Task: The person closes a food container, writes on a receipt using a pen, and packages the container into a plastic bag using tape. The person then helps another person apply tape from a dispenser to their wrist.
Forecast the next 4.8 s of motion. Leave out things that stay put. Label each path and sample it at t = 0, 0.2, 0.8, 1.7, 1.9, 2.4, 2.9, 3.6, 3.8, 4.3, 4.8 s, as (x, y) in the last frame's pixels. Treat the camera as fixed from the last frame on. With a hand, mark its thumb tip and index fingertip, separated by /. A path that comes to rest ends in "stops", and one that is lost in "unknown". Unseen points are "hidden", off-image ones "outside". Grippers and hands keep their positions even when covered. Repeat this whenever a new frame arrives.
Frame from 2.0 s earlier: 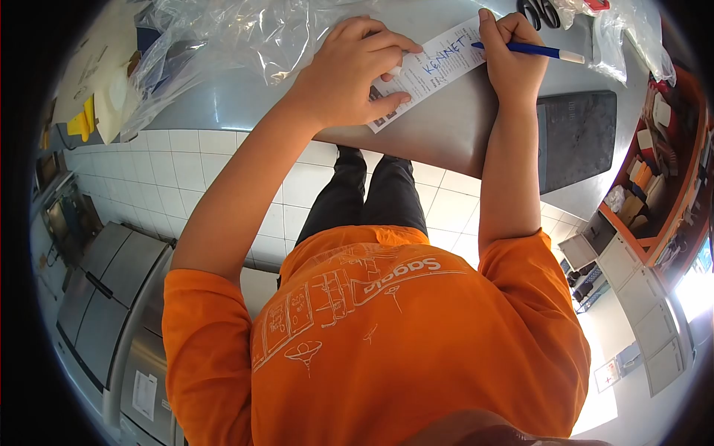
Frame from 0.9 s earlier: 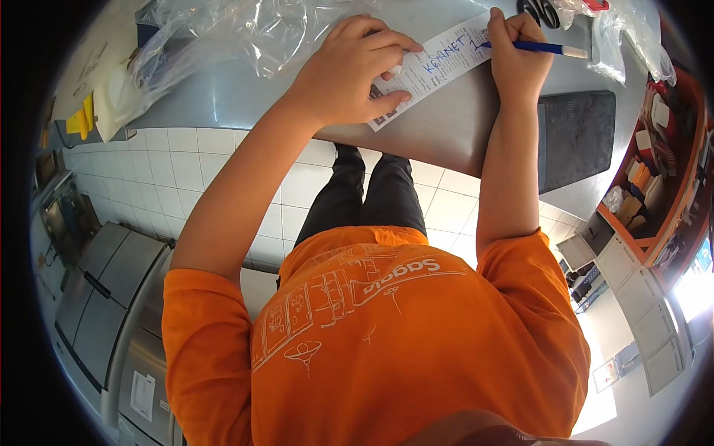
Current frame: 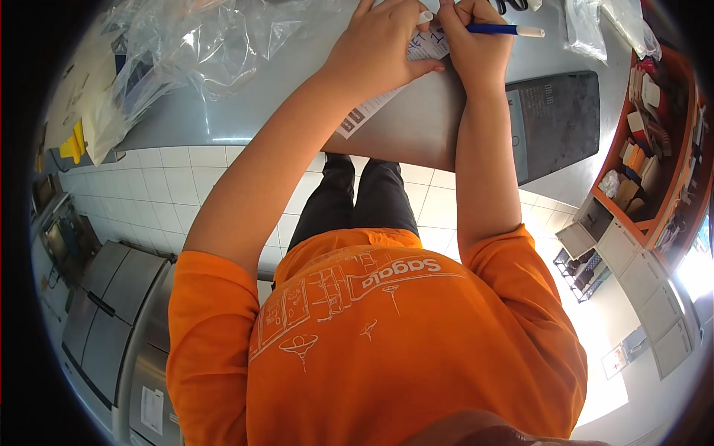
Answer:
blue marker pen: (491, 29) (491, 25) (495, 25) (483, 23) (453, 5) (451, 5) hidden hidden hidden hidden hidden
white paper receipt: (407, 69) (405, 68) (400, 69) (396, 81) (389, 93) (383, 96) (428, 41) (622, 108) hidden (162, 5) hidden
clear plastic bag: (206, 47) (206, 47) (206, 47) (206, 47) (206, 47) (206, 47) (206, 47) (206, 47) outside hidden hidden
left hand: (436, 59)/(428, 15) (433, 59)/(425, 12) (431, 59)/(424, 8) (430, 54)/(427, 21) (432, 58)/(439, 12) (435, 57)/outside (440, 69)/(420, 2) (128, 164)/(104, 140) (144, 19)/(137, 35) unknown
right hand: outside/(462, 26) (447, 1)/(465, 26) outside/(468, 24) outside/(426, 2) outside outside unknown

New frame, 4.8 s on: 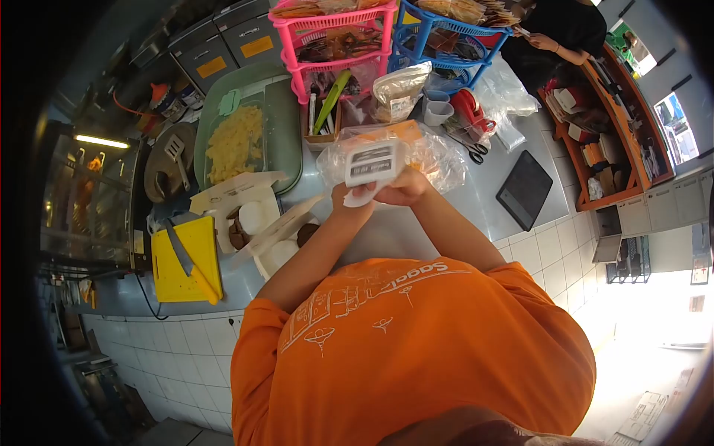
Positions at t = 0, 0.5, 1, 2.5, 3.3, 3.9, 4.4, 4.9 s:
white paper receipt: (373, 167) (387, 171) (376, 161) hidden hidden hidden hidden (432, 184)
orange food box: (382, 147) (386, 156) (386, 159) (500, 221) (500, 221) (500, 221) (500, 221) (431, 195)
clear plastic bag: (407, 159) (393, 161) (391, 160) (519, 207) (468, 195) (487, 186) (482, 193) (465, 196)
left hand: (379, 179)/(364, 162) (360, 191)/(355, 171) (381, 193)/(377, 165) (476, 155)/(476, 146) (466, 198)/(470, 160) (465, 185)/(478, 141) (476, 197)/(490, 152) (419, 213)/(413, 194)
right hand: (399, 179)/(375, 173) (415, 168)/(415, 164) (399, 154)/(401, 150) (551, 184)/(538, 177) (427, 189)/(421, 186) (514, 197)/(513, 180) (421, 190)/(408, 185) (453, 196)/(435, 183)

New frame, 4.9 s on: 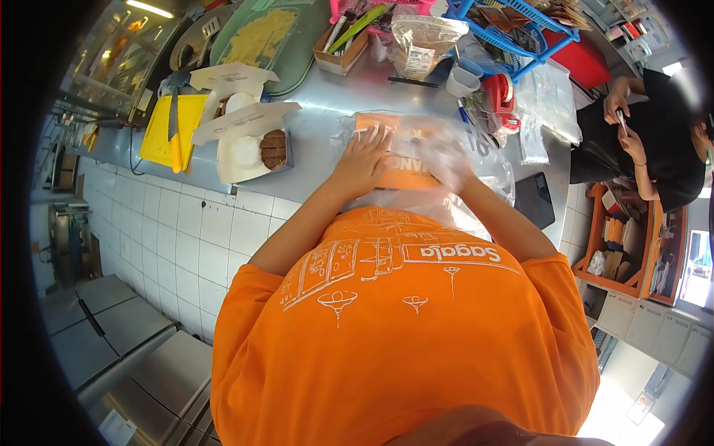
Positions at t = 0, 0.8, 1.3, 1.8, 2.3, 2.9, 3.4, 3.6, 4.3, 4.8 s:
white paper receipt: (408, 148) (408, 148) (408, 148) (410, 145) (412, 140) (387, 145) (371, 148) (366, 150) (436, 155) (442, 115)
orange food box: (402, 152) (407, 152) (404, 151) (385, 139) (396, 144) (397, 151) (397, 148) (399, 147) (405, 140) (426, 108)
clear plastic bag: (430, 165) (422, 164) (449, 172) (418, 142) (427, 129) (409, 155) (426, 162) (434, 159) (368, 153) (402, 108)
left hand: (380, 164)/(386, 143) (386, 170)/(385, 154) (387, 178)/(386, 157) (402, 183)/(414, 156) (389, 166)/(385, 121) (384, 164)/(392, 144) (388, 161)/(394, 142) (400, 162)/(405, 142) (406, 166)/(426, 142) (432, 115)/(441, 95)
right hand: (428, 167)/(415, 143) (476, 198)/(484, 186) (557, 191)/(575, 198) (371, 142)/(399, 116) (468, 106)/(451, 106) (419, 191)/(425, 149) (395, 166)/(419, 129) (390, 155)/(410, 130) (393, 142)/(382, 125) (443, 162)/(482, 122)

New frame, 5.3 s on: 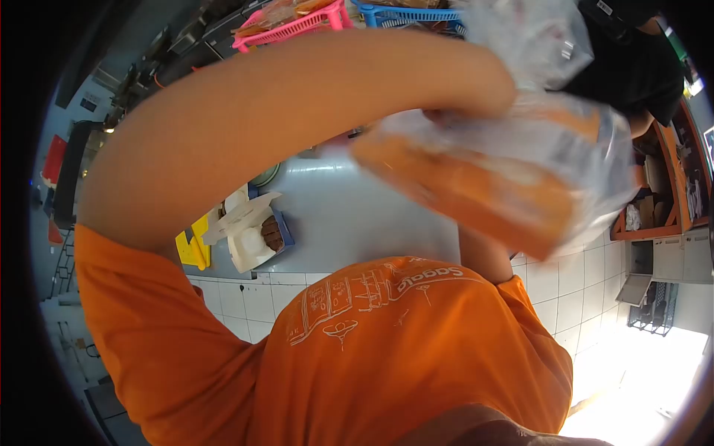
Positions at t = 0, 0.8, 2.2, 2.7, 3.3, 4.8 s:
white paper receipt: (391, 189) (388, 242) hidden hidden (396, 210) (401, 206)
orange food box: (485, 178) (373, 252) (370, 215) (372, 233) (372, 227) (376, 228)
clear plastic bag: (519, 139) (404, 216) (378, 224) (377, 220) (357, 205) (370, 203)
left hand: (464, 116)/(457, 95) (392, 229)/(394, 212) (374, 239)/(372, 230) (369, 227)/(369, 219) (379, 214)/(374, 214) (380, 223)/(376, 212)
right hand: (481, 130)/(487, 96) (388, 152)/(367, 174) (392, 170)/(389, 171) (384, 220)/(382, 215) (387, 229)/(390, 225) (384, 223)/(392, 221)

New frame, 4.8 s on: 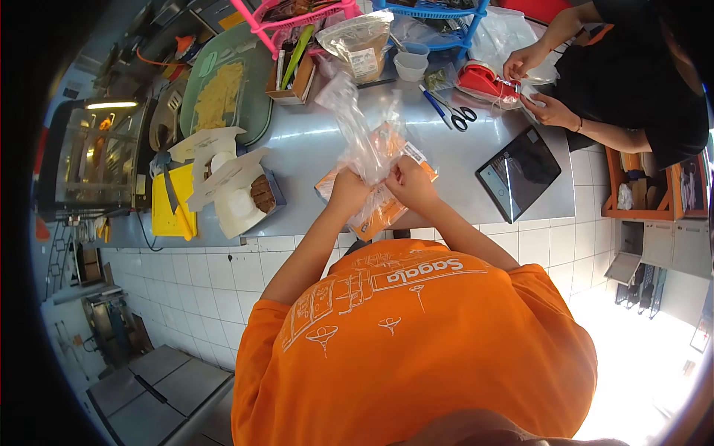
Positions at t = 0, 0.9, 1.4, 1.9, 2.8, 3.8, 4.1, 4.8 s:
white paper receipt: (402, 162) (368, 199) (367, 198) (368, 199) (367, 199) (367, 198) (372, 197) (382, 190)
left hand: (382, 177)/(376, 167) (382, 178)/(385, 158) (384, 173)/(388, 161) (386, 172)/(389, 162) (386, 172)/(388, 163) (387, 171)/(390, 160) (386, 169)/(389, 156) (384, 168)/(372, 146)
right hand: (386, 178)/(394, 175) (389, 180)/(394, 177) (393, 176)/(398, 173) (394, 174)/(400, 170) (394, 171)/(399, 170) (391, 176)/(397, 172) (401, 169)/(402, 159) (389, 158)/(385, 151)

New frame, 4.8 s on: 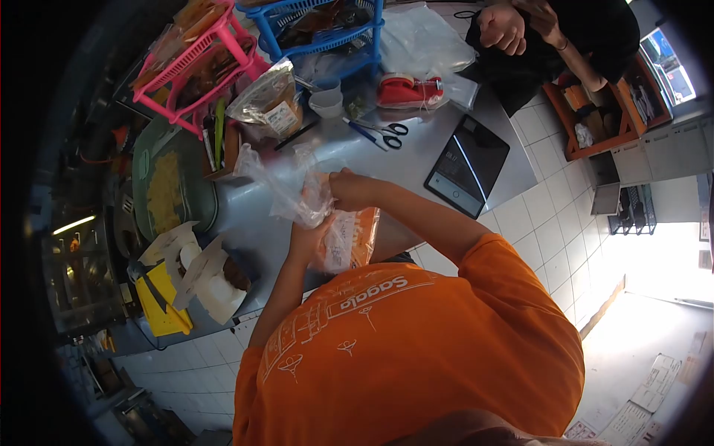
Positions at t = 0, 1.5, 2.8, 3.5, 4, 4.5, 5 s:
white paper receipt: (339, 239) (346, 223) (344, 229) (345, 228) (350, 226) (350, 226) (346, 222)
orange food box: (341, 226) (349, 212) (337, 212) (338, 211) (346, 211) (347, 212) (338, 220)
left hand: (333, 218)/(316, 198) (332, 208)/(316, 205) (332, 203)/(321, 203) (330, 208)/(319, 210) (335, 209)/(316, 210) (333, 211)/(320, 215) (334, 224)/(323, 223)
right hand: (334, 207)/(329, 201) (333, 202)/(328, 200) (332, 200)/(328, 202) (332, 205)/(332, 205) (339, 208)/(339, 204) (336, 198)/(339, 193) (344, 173)/(344, 165)

